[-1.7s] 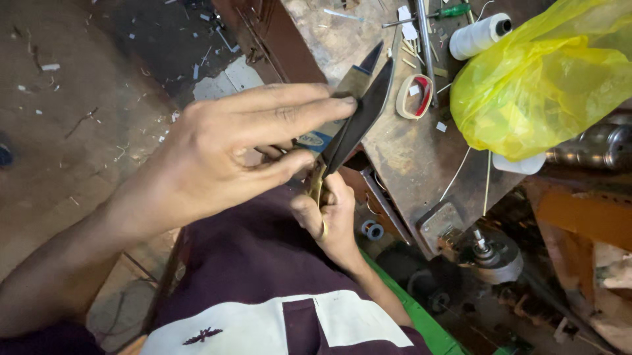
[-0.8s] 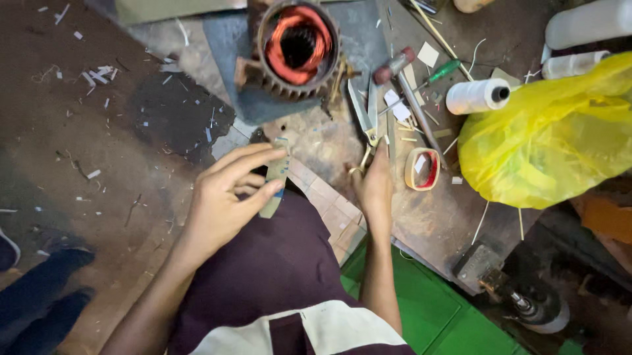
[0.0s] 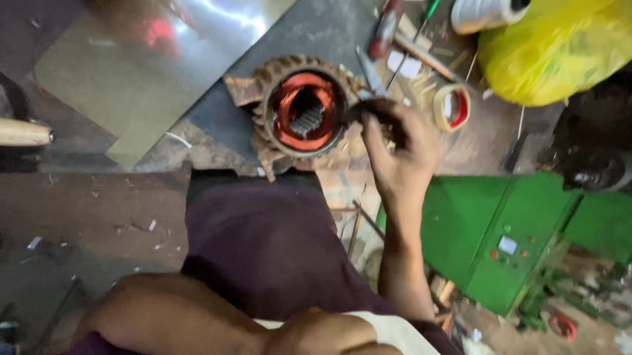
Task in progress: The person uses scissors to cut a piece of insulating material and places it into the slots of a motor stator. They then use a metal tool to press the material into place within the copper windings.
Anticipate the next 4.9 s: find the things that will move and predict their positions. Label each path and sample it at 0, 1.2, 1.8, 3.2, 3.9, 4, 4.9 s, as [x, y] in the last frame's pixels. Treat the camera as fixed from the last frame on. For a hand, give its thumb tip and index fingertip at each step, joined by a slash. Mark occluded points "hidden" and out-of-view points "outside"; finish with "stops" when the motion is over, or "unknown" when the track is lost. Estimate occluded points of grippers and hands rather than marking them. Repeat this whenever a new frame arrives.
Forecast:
large brass-handled scissors: [376, 89] [376, 89] [376, 89] [376, 89] [376, 89] [376, 89] [396, 102]
olive insulation strip with blue print: [354, 112] [304, 87] [294, 96] [298, 96] hidden hidden hidden
left hand: [392, 320]/[399, 313] [306, 157]/[295, 119] [320, 167]/[313, 159] [280, 119]/[276, 104] [279, 132]/[277, 108] [281, 135]/[278, 107] [178, 159]/[128, 129]
right hand: [367, 118]/[380, 106] [322, 90]/[316, 73] [326, 90]/[308, 79] [340, 89]/[312, 86] [368, 49]/[366, 50] unknown

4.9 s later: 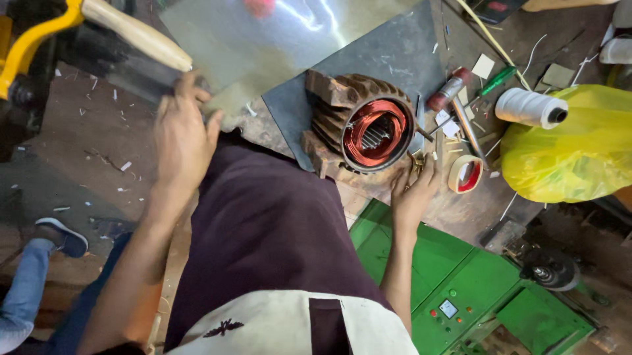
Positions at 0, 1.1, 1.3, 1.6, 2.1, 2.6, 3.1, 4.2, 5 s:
large brass-handled scissors: [419, 150] [480, 190] [451, 197] [462, 183] [499, 156] [453, 156] [430, 155] [360, 185] [348, 180]
large glossy olive insulation sheet: [281, 37] [281, 37] [271, 36] [269, 53] [312, 135] [631, 121] [395, 121] [415, 103] [413, 113]
left hand: [223, 119]/[194, 74] [219, 104]/[163, 84] [192, 89]/[161, 80] [179, 110]/[163, 105] [259, 124]/[250, 118] [590, 82]/outside [365, 100]/[347, 75] [363, 140]/[373, 96] [361, 153]/[373, 117]
right hand: [409, 167]/[430, 154] [479, 195]/[458, 182] [423, 217]/[416, 187] [420, 200]/[416, 165] [485, 175]/[507, 99] [570, 207]/outside [403, 180]/[397, 171] [377, 230]/[343, 204] [338, 221]/[336, 201]

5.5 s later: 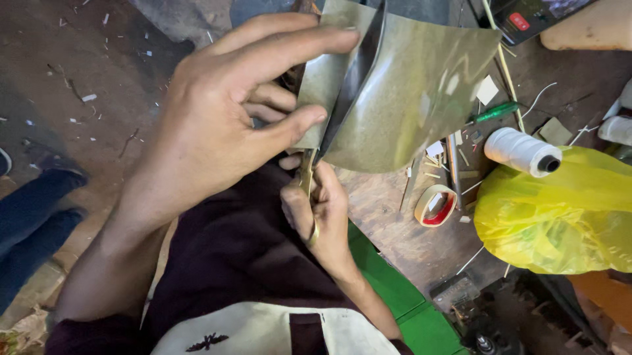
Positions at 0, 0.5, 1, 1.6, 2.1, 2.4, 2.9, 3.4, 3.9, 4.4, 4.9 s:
large brass-handled scissors: [316, 148] [370, 92] [372, 95] [525, 191] [502, 183] [485, 167] [490, 175] [441, 149] [377, 139] [369, 130] [408, 124]
large glossy olive insulation sheet: [400, 89] [438, 26] [438, 26] [428, 34] [462, 8] outside outside stops
olive insulation strip with blue print: [324, 79] [295, 42] [295, 40] [481, 156] [481, 136] [462, 124] [459, 139] [365, 86] [354, 72] [340, 70] [376, 104]
left hand: [318, 111]/[340, 39] [290, 91]/outside [296, 87]/[262, 34] outside unknown
right hand: [284, 185]/[288, 161] [319, 138]/[327, 99] [309, 148]/[327, 105] [453, 179]/[483, 171] [441, 170]/[468, 165] [429, 162]/[457, 153] [432, 176]/[457, 163] [402, 175]/[401, 139] [350, 197]/[335, 143] [325, 161]/[342, 132] [350, 143]/[379, 117]

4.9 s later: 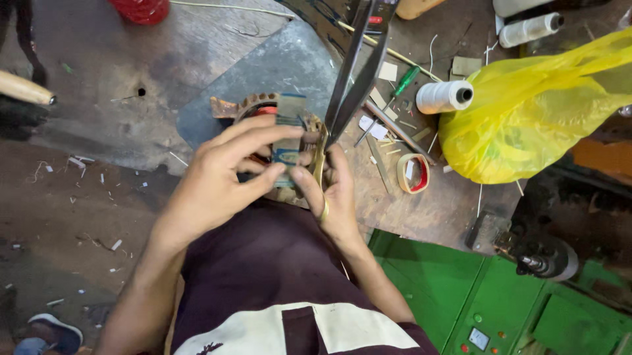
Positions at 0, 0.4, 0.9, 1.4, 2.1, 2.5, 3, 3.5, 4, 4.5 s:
large brass-handled scissors: [328, 135] [317, 185] [315, 190] [311, 187] [316, 188] [315, 190] [317, 192] [317, 191] [315, 179] [317, 181]
olive insulation strip with blue print: [287, 140] [306, 104] [331, 105] [325, 104] [332, 121] [329, 128] [331, 140] [313, 111] [311, 105] [321, 108]
left hand: [278, 170]/[289, 132] [300, 138]/[310, 87] [320, 137]/[340, 84] [315, 136]/[329, 85] [325, 150]/[345, 98] [318, 163]/[337, 111] [320, 172]/[340, 122] [315, 142]/[312, 87] [317, 136]/[301, 86] [321, 139]/[317, 88]
right hand: [296, 171]/[308, 142] [311, 221]/[293, 188] [311, 235]/[288, 196] [302, 233]/[285, 192] [294, 226]/[288, 195] [290, 222]/[290, 207] [287, 221]/[291, 210] [316, 233]/[288, 195] [314, 228]/[283, 193] [300, 227]/[291, 189]

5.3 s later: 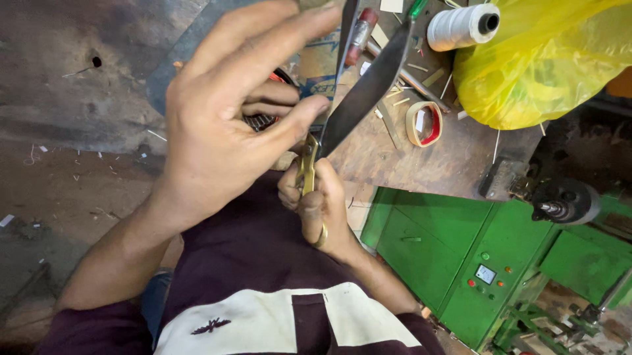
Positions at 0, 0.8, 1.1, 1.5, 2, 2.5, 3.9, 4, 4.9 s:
large brass-handled scissors: [317, 144] [314, 147] [318, 151] [312, 155] [305, 154] [345, 136] [324, 59] stops
olive insulation strip with blue print: [320, 64] [319, 72] [319, 77] [314, 110] [291, 122] [294, 107] hidden hidden hidden
motor stator with copper windings: [265, 99] [265, 99] [265, 99] [265, 99] [265, 99] [265, 99] [259, 112] [261, 116] [275, 104]
left hand: [314, 101]/[317, 35] [312, 110]/[321, 52] [313, 124]/[330, 55] [299, 152]/[314, 92] [279, 159]/[297, 98] [277, 147]/[303, 83] [247, 34]/[288, 71] [244, 59]/[284, 81] [207, 89]/[210, 85]
right hand: [310, 204]/[287, 156] [290, 194]/[291, 179] [307, 200]/[290, 167] [304, 207]/[288, 180] [283, 199]/[286, 173] [328, 180]/[316, 142] [328, 130]/[325, 121] [331, 124]/[325, 116] [361, 46]/[356, 41]

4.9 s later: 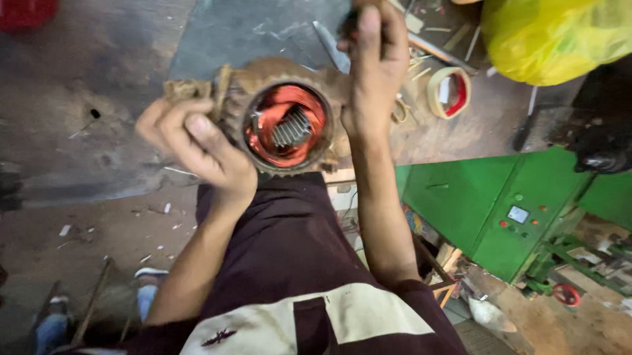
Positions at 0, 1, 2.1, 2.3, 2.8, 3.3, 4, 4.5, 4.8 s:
olive insulation strip with blue print: hidden [339, 106] [314, 93] [302, 92] [289, 92] hidden hidden hidden hidden
left hand: [209, 123]/[210, 113] [339, 179]/[307, 188] [303, 137]/[260, 102] [298, 130]/[268, 103] [293, 129]/[275, 108] [297, 111]/[297, 100] [299, 110]/[295, 102] [306, 105]/[303, 97] [293, 106]/[290, 97]
right hand: [369, 25]/[361, 17] [343, 120]/[353, 109] [331, 99]/[335, 85] [326, 103]/[326, 93] [318, 97]/[312, 81] [328, 113]/[323, 96] [337, 116]/[334, 103] [347, 112]/[339, 103] [348, 116]/[327, 98]

